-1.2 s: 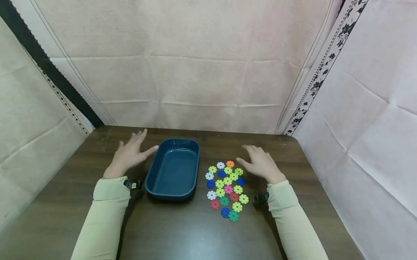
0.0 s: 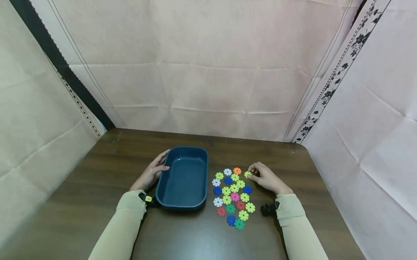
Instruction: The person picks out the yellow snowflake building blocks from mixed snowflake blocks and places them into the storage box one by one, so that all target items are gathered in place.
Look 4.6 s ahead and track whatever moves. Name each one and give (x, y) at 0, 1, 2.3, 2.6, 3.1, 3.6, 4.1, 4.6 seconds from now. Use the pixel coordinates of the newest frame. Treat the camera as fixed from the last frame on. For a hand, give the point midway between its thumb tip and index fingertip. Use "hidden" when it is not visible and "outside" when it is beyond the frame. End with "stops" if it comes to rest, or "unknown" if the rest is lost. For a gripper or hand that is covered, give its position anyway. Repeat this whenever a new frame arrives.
yellow snowflake block: (248, 174) (229, 157) (179, 166) stops
right hand: (246, 174) (228, 154) (189, 152) (225, 159) (237, 177) (234, 178) (235, 178) (238, 176)

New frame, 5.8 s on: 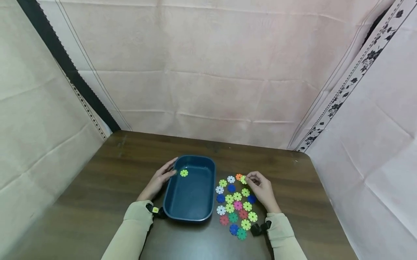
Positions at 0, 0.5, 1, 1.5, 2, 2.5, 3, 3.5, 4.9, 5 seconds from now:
yellow snowflake block: (244, 180) (211, 155) (193, 171) stops
right hand: (244, 179) (213, 153) (192, 167) (192, 168) (192, 163) (201, 156) (222, 163) (223, 180) stops

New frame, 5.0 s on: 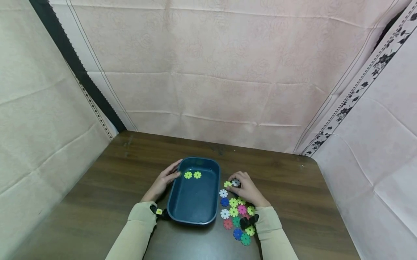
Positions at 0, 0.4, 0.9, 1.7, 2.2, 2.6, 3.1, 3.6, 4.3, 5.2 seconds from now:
yellow snowflake block: (227, 184) (229, 182) (230, 181) (230, 180) (229, 172) (211, 168) (205, 175) stops
right hand: (226, 185) (228, 183) (229, 181) (230, 179) (229, 169) (212, 166) (202, 172) (201, 172) (198, 169) (229, 176)

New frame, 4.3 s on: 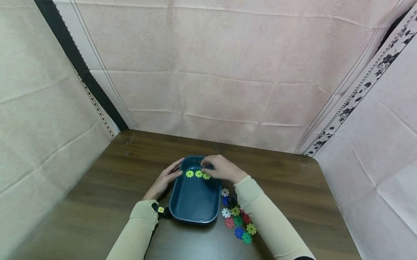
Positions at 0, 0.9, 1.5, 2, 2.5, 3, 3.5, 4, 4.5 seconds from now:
yellow snowflake block: hidden (251, 195) (251, 195) (252, 194) (253, 193) (253, 193) (254, 192) (227, 177) (187, 168)
right hand: (200, 168) (231, 176) (253, 194) (250, 195) (252, 193) (253, 193) (254, 191) (229, 174) (188, 166)

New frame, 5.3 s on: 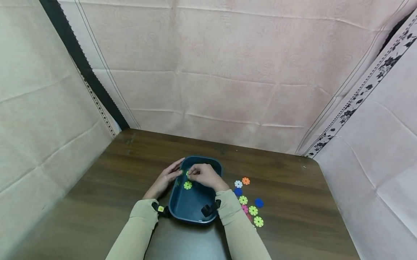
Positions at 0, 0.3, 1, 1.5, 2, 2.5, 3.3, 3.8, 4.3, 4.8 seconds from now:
yellow snowflake block: (243, 200) (243, 200) (243, 200) (243, 200) (243, 200) (244, 198) (246, 193) (247, 192) (243, 188) (227, 180)
right hand: (186, 176) (186, 168) (209, 167) (242, 179) (245, 195) (244, 198) (245, 195) (247, 191) (244, 187) (228, 179)

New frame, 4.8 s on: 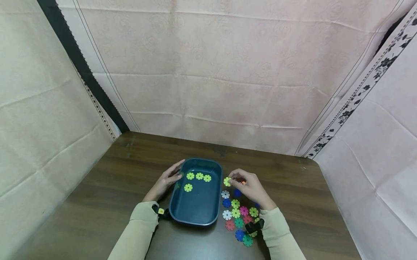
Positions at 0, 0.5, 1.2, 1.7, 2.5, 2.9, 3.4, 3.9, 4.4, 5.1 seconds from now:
yellow snowflake block: (227, 181) (201, 181) (197, 185) stops
yellow snowflake block: (253, 212) (253, 212) (253, 212) (253, 212) (253, 212) (253, 212) (253, 212) (253, 212) (253, 211) (253, 202)
right hand: (227, 180) (200, 178) (195, 182) (195, 176) (204, 172) (210, 175) (232, 178) (253, 196) (250, 206) (249, 202)

